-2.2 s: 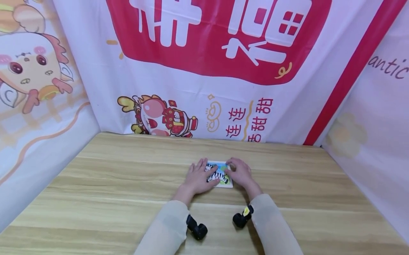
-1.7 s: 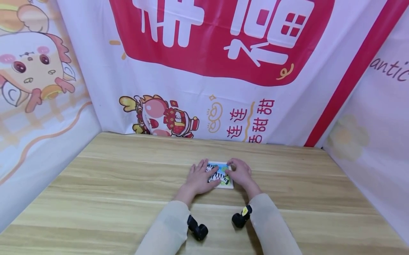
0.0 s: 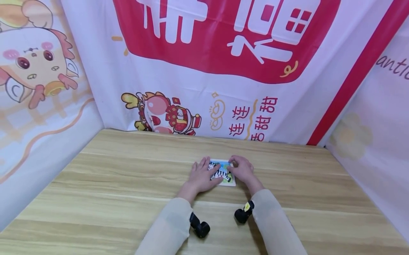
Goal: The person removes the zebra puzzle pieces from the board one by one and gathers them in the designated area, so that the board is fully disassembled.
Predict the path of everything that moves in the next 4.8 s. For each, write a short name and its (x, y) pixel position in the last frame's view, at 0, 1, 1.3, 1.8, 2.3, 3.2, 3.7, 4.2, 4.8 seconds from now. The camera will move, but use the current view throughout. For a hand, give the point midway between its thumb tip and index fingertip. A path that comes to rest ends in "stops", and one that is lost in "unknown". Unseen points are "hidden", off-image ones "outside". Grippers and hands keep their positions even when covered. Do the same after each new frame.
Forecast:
blue and green puzzle piece: (227, 165) (227, 164) (227, 164) (227, 164) (229, 163) (240, 157) (261, 159) (275, 165) (280, 169)
right hand: (224, 164) (226, 162) (225, 161) (226, 162) (228, 161) (239, 156) (260, 158) (273, 163) (279, 167)

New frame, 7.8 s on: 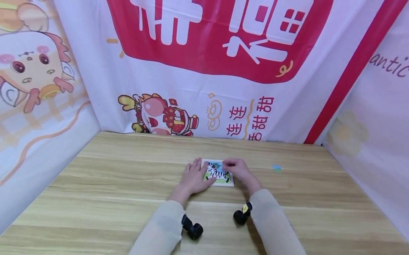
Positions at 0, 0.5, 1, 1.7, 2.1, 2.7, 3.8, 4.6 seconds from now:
blue puzzle piece with brown patch: (217, 165) (218, 165) (218, 165) (218, 164) (217, 164) (217, 164) (220, 162) (241, 157)
right hand: (219, 164) (217, 166) (217, 165) (215, 162) (215, 163) (215, 163) (218, 161) (240, 157)

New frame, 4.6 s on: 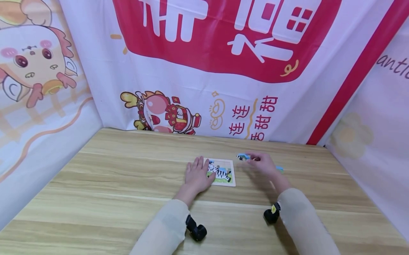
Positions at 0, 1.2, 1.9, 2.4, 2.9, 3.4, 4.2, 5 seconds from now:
blue puzzle piece with brown patch: (243, 157) (266, 165) (265, 166) stops
right hand: (242, 157) (265, 166) (263, 166) (264, 164) (255, 159) (234, 156) (213, 162) (209, 166)

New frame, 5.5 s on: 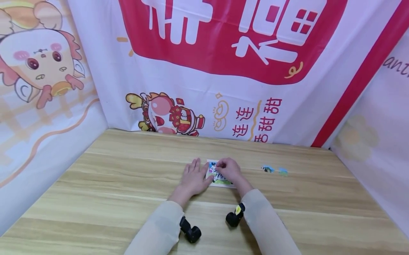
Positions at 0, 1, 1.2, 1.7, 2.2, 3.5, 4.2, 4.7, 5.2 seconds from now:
blue and white zebra-head puzzle piece: (213, 165) (213, 164) (212, 164) (212, 164) (213, 164) (214, 163) (222, 159) (241, 159) (255, 161)
right hand: (213, 166) (213, 164) (213, 166) (213, 166) (212, 165) (212, 162) (220, 158) (239, 158) (253, 161)

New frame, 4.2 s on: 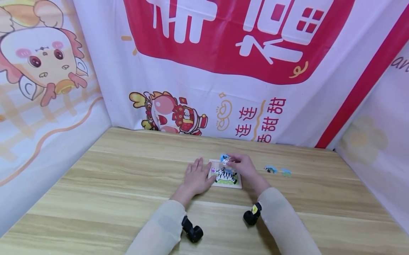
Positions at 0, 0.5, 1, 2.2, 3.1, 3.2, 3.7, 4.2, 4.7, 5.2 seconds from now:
blue and white zebra-head puzzle piece: (225, 159) (244, 159) (258, 161) (256, 167) stops
right hand: (223, 158) (242, 158) (256, 161) (255, 166) (254, 166) (255, 165) (255, 163) (242, 166) (232, 173) (231, 173)

